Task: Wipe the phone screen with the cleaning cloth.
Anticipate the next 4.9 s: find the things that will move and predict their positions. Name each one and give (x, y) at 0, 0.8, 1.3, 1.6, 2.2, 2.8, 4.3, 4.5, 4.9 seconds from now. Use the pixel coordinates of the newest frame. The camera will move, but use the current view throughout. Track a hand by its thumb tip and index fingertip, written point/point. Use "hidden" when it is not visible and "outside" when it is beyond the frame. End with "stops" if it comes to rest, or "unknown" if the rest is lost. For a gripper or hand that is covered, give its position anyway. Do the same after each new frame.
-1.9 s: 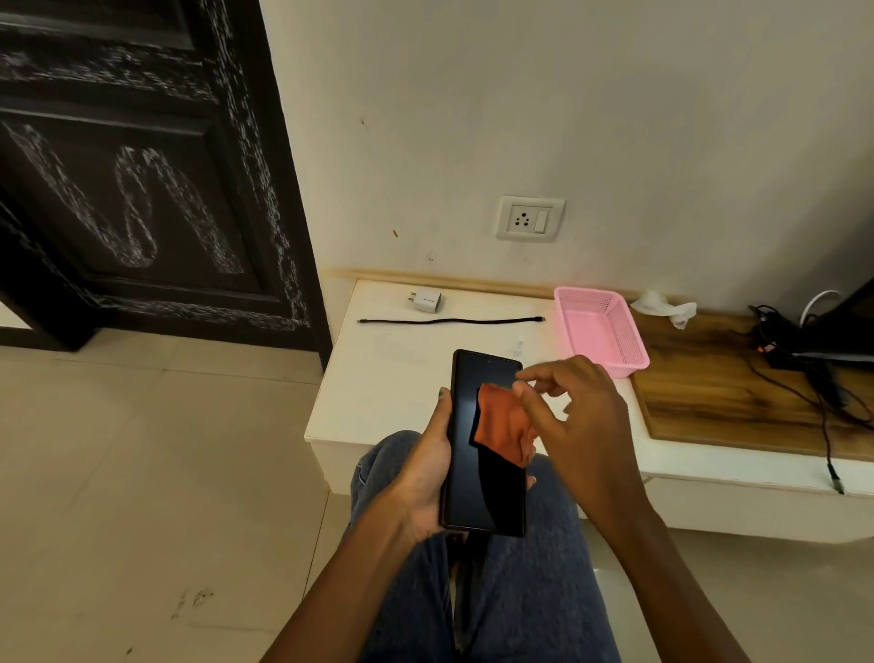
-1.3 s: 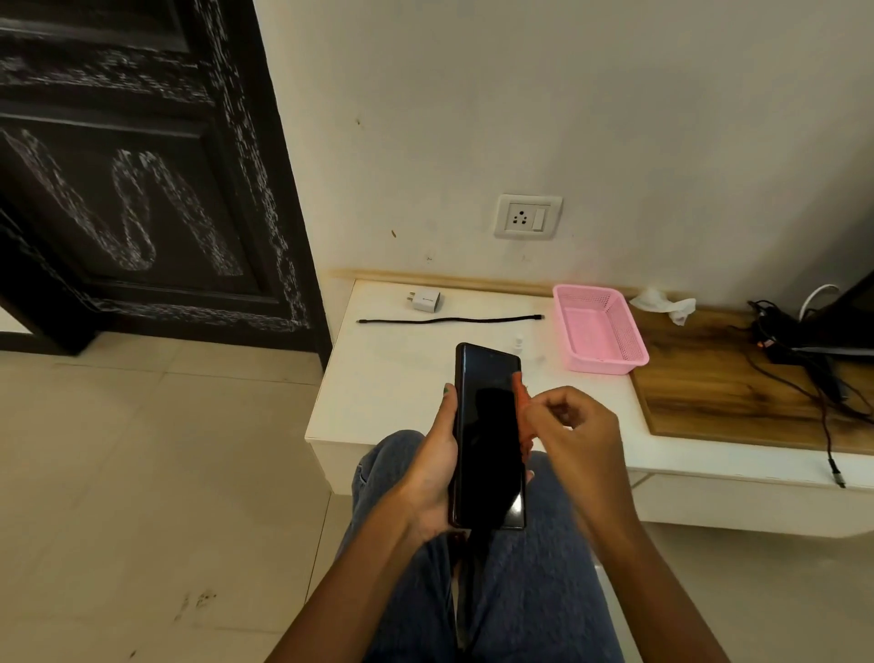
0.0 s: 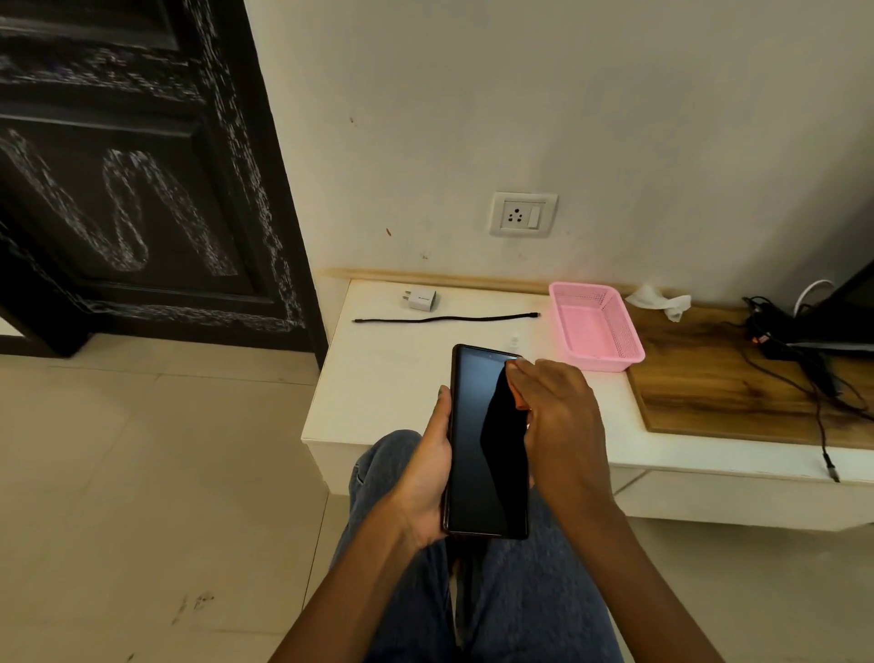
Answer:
black smartphone: (486, 442) (486, 432) (487, 427) (495, 429) (485, 431) (504, 436) (482, 432) (486, 432) (470, 421)
orange cleaning cloth: (518, 390) (523, 382) (508, 373) (517, 362) (500, 379) (526, 371) (474, 395) (479, 359) (457, 416)
left hand: (448, 390)/(509, 409) (446, 378)/(510, 394) (445, 374)/(504, 392) (451, 373)/(510, 390) (447, 372)/(508, 395) (468, 377)/(528, 405) (452, 375)/(507, 397) (461, 376)/(513, 395) (433, 371)/(494, 396)
right hand: (528, 420)/(518, 373) (520, 394)/(531, 364) (517, 382)/(517, 365) (521, 392)/(527, 346) (516, 423)/(508, 369) (538, 401)/(530, 356) (463, 454)/(451, 424) (490, 375)/(473, 356) (501, 447)/(499, 412)

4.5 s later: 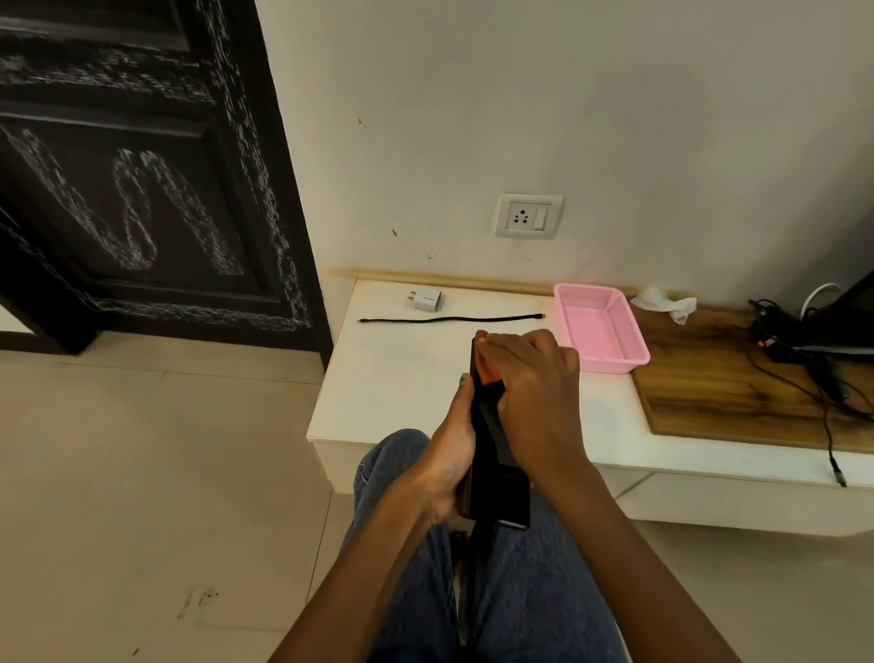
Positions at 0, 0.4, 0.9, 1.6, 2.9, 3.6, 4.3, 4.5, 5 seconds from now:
black smartphone: (492, 432) (475, 421) (475, 427) (468, 428) (459, 413) (457, 420) (456, 410) (461, 416) (473, 418)
orange cleaning cloth: (485, 360) (462, 416) (465, 387) (456, 405) (445, 416) (450, 406) (450, 380) (459, 355) (468, 354)
left hand: (467, 376)/(519, 395) (439, 370)/(500, 397) (449, 372)/(505, 391) (435, 370)/(493, 394) (418, 364)/(481, 393) (422, 366)/(482, 390) (416, 360)/(478, 381) (421, 363)/(475, 382) (438, 365)/(492, 381)
right hand: (496, 376)/(479, 356) (506, 448)/(504, 412) (472, 418)/(461, 391) (480, 429)/(480, 416) (450, 415)/(424, 408) (440, 424)/(423, 397) (461, 391)/(451, 364) (479, 384)/(461, 346) (480, 381)/(468, 347)

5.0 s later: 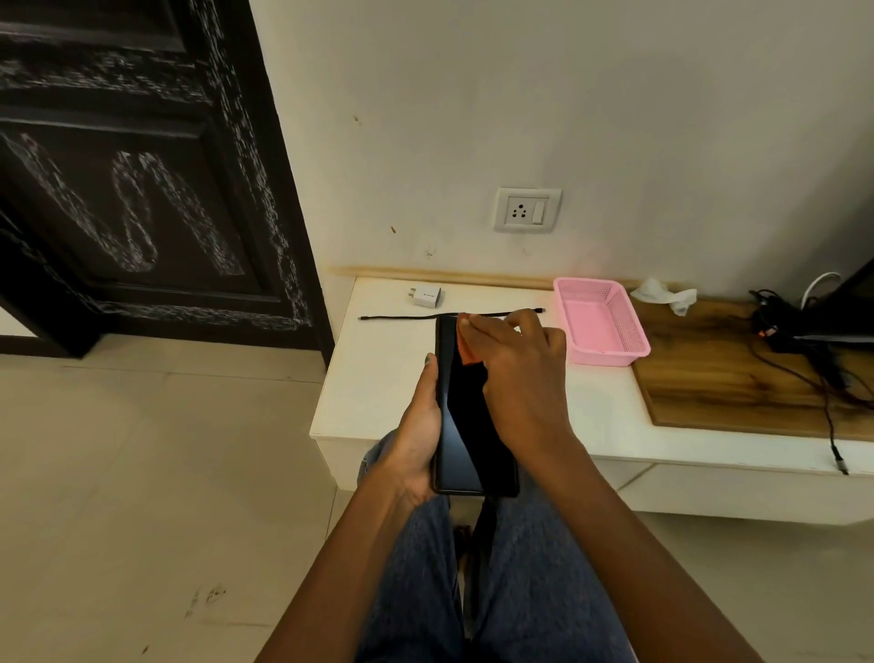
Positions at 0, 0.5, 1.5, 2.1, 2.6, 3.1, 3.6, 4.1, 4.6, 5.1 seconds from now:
black smartphone: (472, 406) (459, 398) (447, 401) (457, 398) (461, 406) (468, 409) (446, 400) (426, 395) (430, 396) (425, 387)
orange cleaning cloth: (467, 343) (456, 353) (460, 399) (477, 393) (460, 349) (489, 350) (475, 397) (476, 453) (476, 472) (486, 463)
left hand: (437, 353)/(492, 369) (418, 350)/(478, 366) (402, 351)/(465, 375) (408, 349)/(475, 370) (416, 359)/(469, 375) (420, 361)/(478, 378) (391, 357)/(471, 374) (378, 357)/(456, 366) (380, 360)/(452, 365) (374, 351)/(447, 352)
right hand: (480, 369)/(467, 335) (481, 370)/(465, 341) (480, 425)/(465, 382) (503, 400)/(481, 365) (489, 374)/(462, 350) (501, 366)/(493, 331) (500, 427)/(475, 381) (493, 458)/(480, 427) (484, 467)/(477, 439) (491, 451)/(491, 430)

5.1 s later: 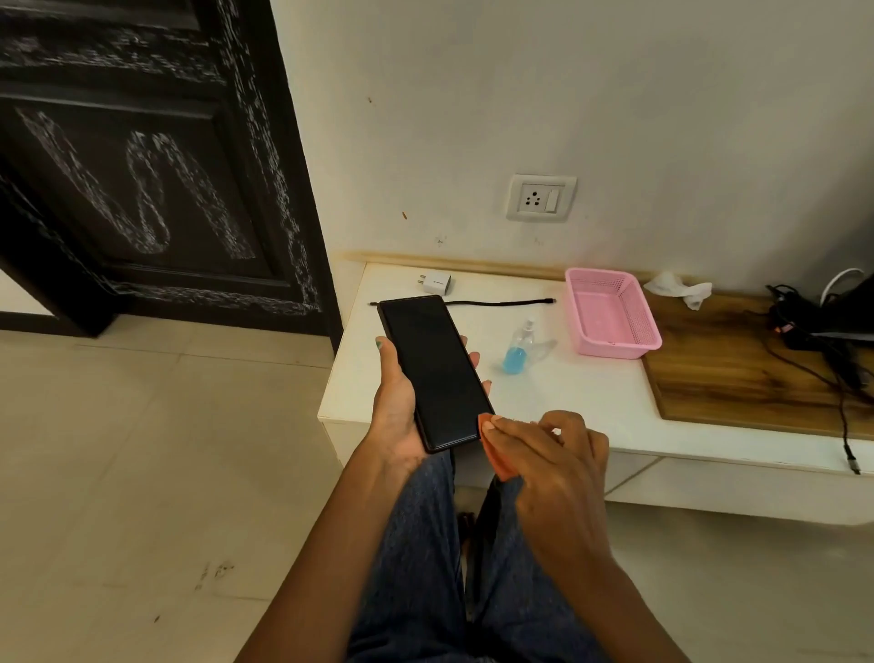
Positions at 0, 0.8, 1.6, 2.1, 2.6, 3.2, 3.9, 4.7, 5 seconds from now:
black smartphone: (434, 373) (460, 395) (441, 383) (458, 375) (460, 394) (446, 384) (435, 351) (454, 358) (460, 368)
orange cleaning cloth: (494, 450) (446, 380) (463, 391) (482, 358) (440, 359) (465, 478) (551, 459) (544, 453) (526, 426)
left hand: (384, 336)/(457, 339) (439, 347)/(491, 353) (399, 337)/(475, 353) (417, 329)/(490, 351) (442, 348)/(493, 352) (402, 343)/(478, 354) (389, 308)/(464, 311) (417, 313)/(479, 323) (418, 329)/(475, 341)
right hand: (500, 438)/(499, 418) (513, 454)/(511, 405) (486, 424)/(467, 372) (508, 401)/(490, 347) (458, 368)/(432, 319) (469, 528)/(449, 496) (561, 442)/(535, 424) (553, 443)/(531, 424) (538, 427)/(520, 410)

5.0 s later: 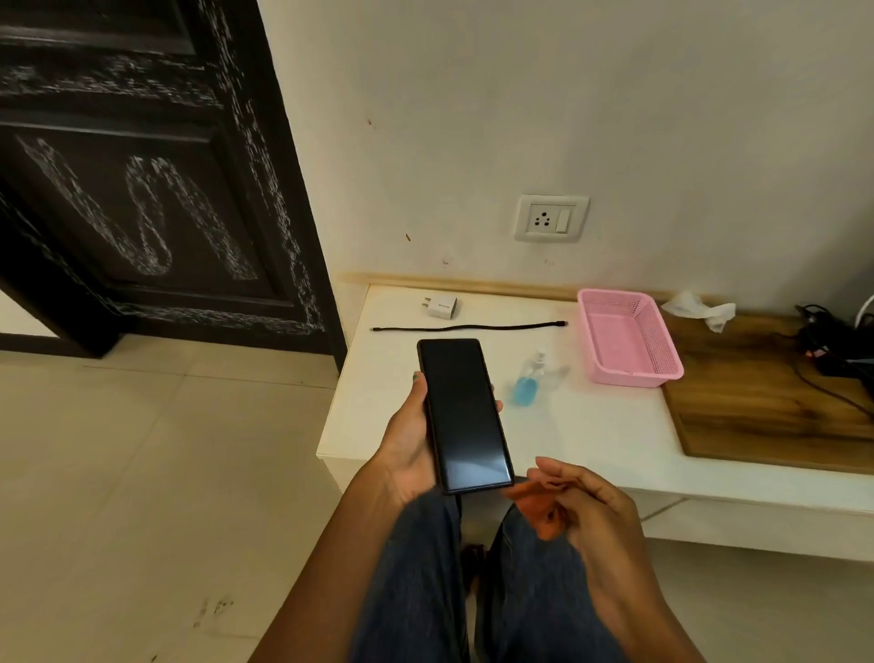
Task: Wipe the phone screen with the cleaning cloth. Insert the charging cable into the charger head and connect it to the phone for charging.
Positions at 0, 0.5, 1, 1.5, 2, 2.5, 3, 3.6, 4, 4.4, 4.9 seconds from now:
orange cleaning cloth: (538, 503) (539, 480) (557, 459) (537, 441) (539, 448) (541, 457) stops
white charger head: (441, 306) (441, 306) (441, 306) (441, 306) (441, 306) (441, 306) (450, 305) (385, 340) (376, 341) stops
black charging cable: (470, 325) (470, 325) (470, 325) (470, 325) (470, 325) (470, 325) (470, 325) (470, 325) (470, 325) (466, 329) (465, 301)
left hand: (418, 373)/(480, 385) (442, 364)/(467, 384) (457, 372)/(468, 388) (455, 376)/(466, 388) (450, 365)/(454, 378) (458, 351)/(454, 338) (444, 312)/(446, 290) (404, 346)/(374, 333) (391, 341)/(359, 334) stops
right hand: (550, 487)/(531, 468) (548, 467)/(544, 448) (567, 436)/(567, 435) (548, 423)/(547, 417) (553, 436)/(554, 432) (568, 436)/(573, 418) (558, 446)/(557, 423) (493, 407)/(482, 400) (399, 303)/(391, 301) (378, 327)/(380, 328) (391, 314)/(388, 315)

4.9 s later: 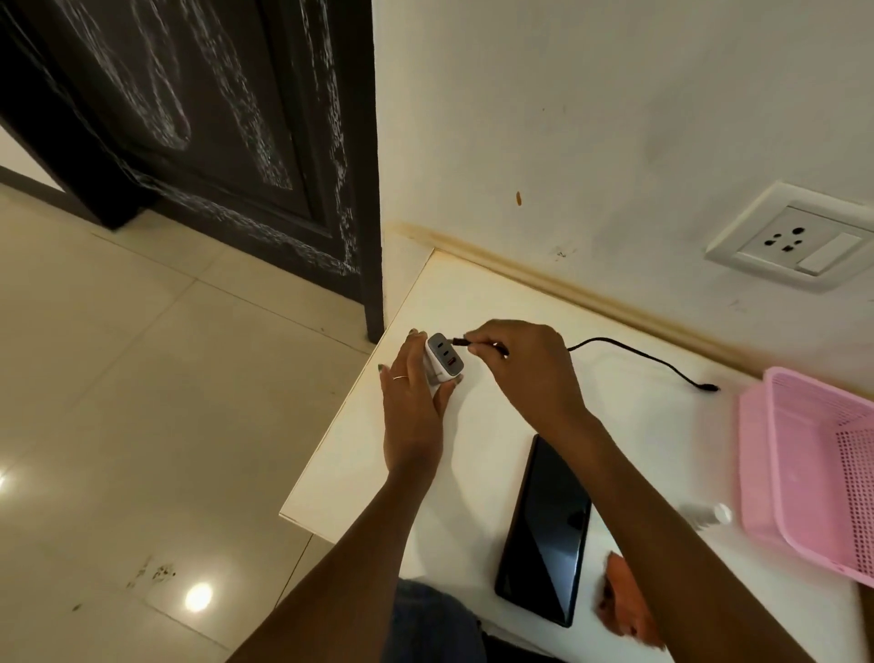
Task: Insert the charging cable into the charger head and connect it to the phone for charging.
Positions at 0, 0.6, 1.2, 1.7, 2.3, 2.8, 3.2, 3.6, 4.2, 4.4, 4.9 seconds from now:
white charger head: (441, 358) (443, 358) (448, 358) (447, 358) (450, 361) (455, 361) (516, 314) (745, 262) (790, 284) (790, 281) (796, 272)
black charging cable: (591, 340) (598, 467) (602, 450) (598, 442) (479, 353) (480, 356) (561, 330) (693, 439) (693, 444) (690, 440) (679, 443)
left hand: (456, 369)/(415, 331) (459, 371)/(423, 332) (460, 372)/(427, 333) (456, 372)/(425, 331) (461, 372)/(439, 331) (472, 373)/(443, 329) (487, 382)/(433, 330) (479, 384)/(434, 338) (479, 382)/(438, 344) stops
right hand: (472, 340)/(467, 336) (490, 385)/(479, 371) (491, 353)/(472, 350) (483, 348)/(467, 347) (467, 356)/(464, 343) (449, 379)/(455, 329) (513, 339)/(538, 292) (714, 291)/(773, 286) (757, 292)/(793, 306) (757, 286)/(798, 301) (773, 271)/(781, 289)

